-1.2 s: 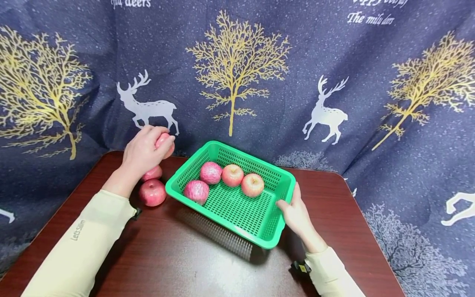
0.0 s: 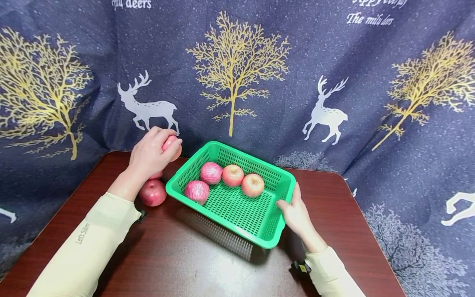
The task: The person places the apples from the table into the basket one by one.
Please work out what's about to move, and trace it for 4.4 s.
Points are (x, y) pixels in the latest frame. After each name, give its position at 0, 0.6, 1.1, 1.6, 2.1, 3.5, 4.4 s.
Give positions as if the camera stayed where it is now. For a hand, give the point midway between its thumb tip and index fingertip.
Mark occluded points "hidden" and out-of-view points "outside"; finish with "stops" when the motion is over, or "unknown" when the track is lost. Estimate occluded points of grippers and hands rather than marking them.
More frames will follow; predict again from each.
red apple: (171, 148) (176, 152) (181, 156) (186, 157) (190, 159) (203, 168) (211, 174)
left hand: (176, 139) (181, 143) (186, 146) (191, 149) (196, 151) (211, 162) (219, 170)

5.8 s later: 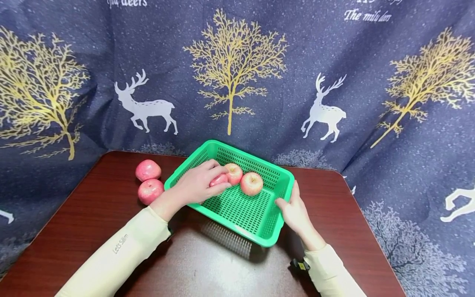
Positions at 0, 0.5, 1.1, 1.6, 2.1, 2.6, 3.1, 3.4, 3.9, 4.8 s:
red apple: (218, 181) (219, 185) (220, 188) (221, 189) (222, 191) (223, 192) (222, 194) (223, 195) (222, 197) (221, 199)
left hand: (225, 182) (228, 187) (230, 191) (230, 193) (231, 194) (232, 196) (231, 198) (230, 200) (229, 202) (228, 206)

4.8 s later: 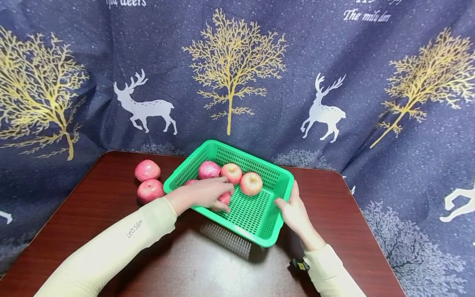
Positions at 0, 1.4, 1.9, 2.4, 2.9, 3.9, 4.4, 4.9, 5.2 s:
left hand: (228, 206) (232, 200) (226, 186) (218, 174) (204, 168) (176, 153) (160, 147) (148, 149) (143, 149)

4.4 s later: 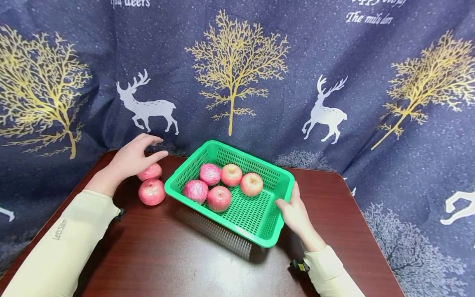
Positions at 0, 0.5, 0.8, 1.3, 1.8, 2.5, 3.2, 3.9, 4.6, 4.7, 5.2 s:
left hand: (162, 148) (150, 149) (145, 149) (142, 150) (146, 153) (154, 155) (157, 157) (159, 160) stops

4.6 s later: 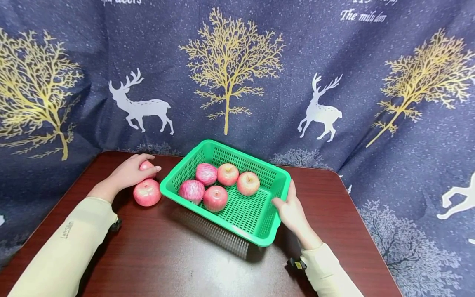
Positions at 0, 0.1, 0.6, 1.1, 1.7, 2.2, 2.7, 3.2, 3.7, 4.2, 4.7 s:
red apple: (146, 169) (146, 169) (146, 169) (145, 169) (145, 169) (143, 168) (141, 166) (141, 162) (143, 160) stops
left hand: (153, 162) (153, 162) (153, 164) (153, 165) (152, 164) (149, 162) (146, 158) (147, 154) (149, 151) stops

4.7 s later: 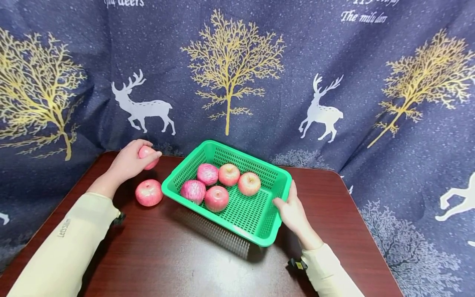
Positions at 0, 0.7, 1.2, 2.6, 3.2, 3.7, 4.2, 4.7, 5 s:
red apple: (147, 158) (150, 155) (154, 152) (171, 153) (179, 155) (183, 158) (187, 159) (194, 161) (198, 164)
left hand: (152, 150) (154, 147) (160, 144) (178, 147) (187, 150) (191, 153) (195, 156) (202, 159) (206, 161)

